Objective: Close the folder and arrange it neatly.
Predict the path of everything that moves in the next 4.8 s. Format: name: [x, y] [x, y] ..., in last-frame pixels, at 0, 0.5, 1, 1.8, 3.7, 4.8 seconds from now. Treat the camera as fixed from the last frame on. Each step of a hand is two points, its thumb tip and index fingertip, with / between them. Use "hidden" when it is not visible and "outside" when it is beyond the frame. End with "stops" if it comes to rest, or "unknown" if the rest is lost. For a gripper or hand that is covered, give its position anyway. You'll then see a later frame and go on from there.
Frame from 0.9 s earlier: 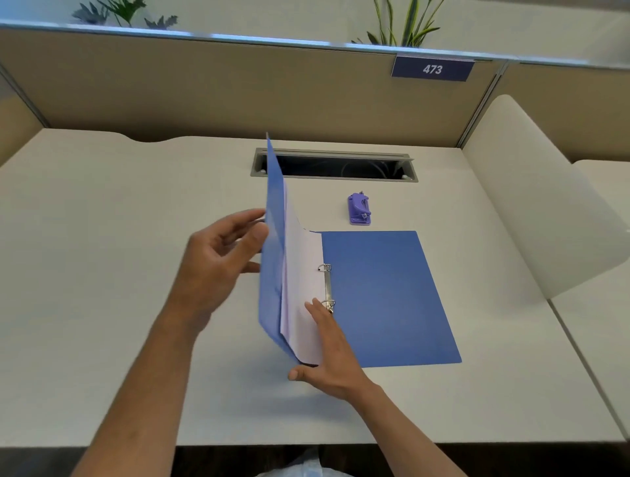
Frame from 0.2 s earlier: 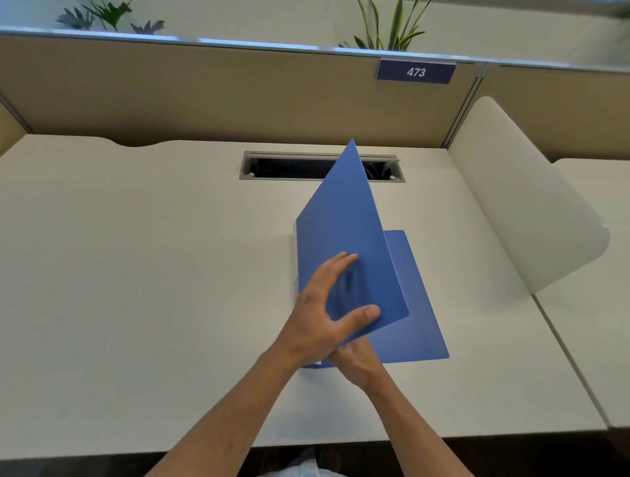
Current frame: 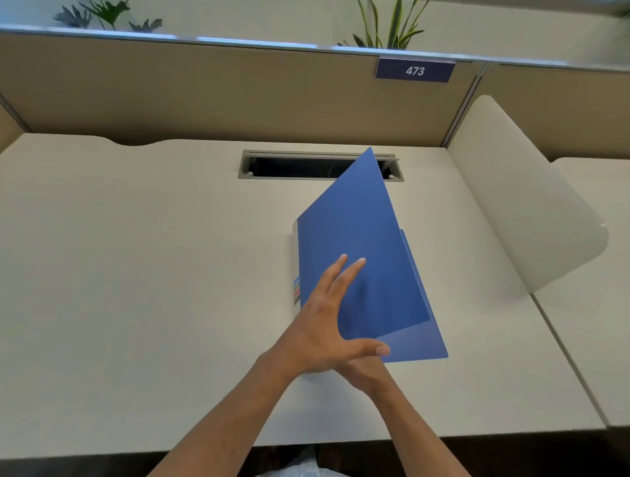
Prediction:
blue ring binder folder: [354, 275] [351, 277] [311, 281] [311, 284] [345, 276] [345, 296]
stack of white paper: [324, 269] [345, 262] [352, 265] [374, 287] hidden hidden
left hand: [390, 345]/[366, 256] [314, 304]/[306, 275] [260, 314]/[249, 284] [264, 314]/[255, 294] [361, 342]/[358, 302] [326, 325]/[283, 287]
right hand: [310, 340]/[317, 314] [346, 312]/[366, 283] [384, 305]/[399, 291] [425, 332]/[437, 310] unknown

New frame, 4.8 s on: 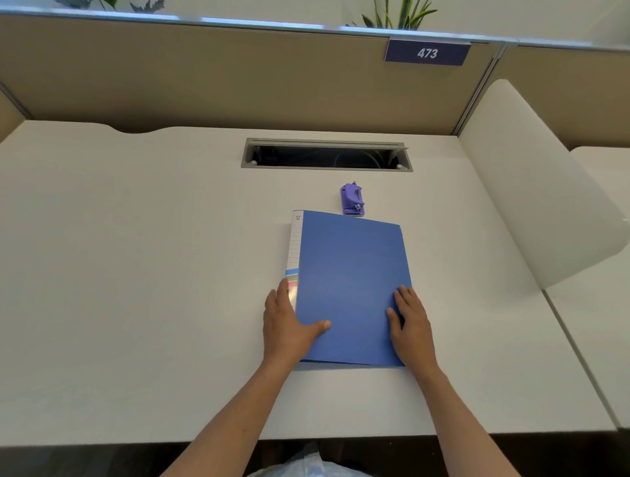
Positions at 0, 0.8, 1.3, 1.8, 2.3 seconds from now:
blue ring binder folder: [349, 290] [326, 290] [279, 257] [272, 230] [274, 226]
left hand: [329, 320]/[286, 280] [291, 307]/[270, 292] [238, 272]/[220, 261] [236, 228]/[225, 221] [237, 225]/[223, 223]
right hand: [390, 313]/[398, 294] [383, 290]/[402, 276] [337, 260]/[335, 253] [323, 234]/[325, 231] [321, 233]/[327, 236]

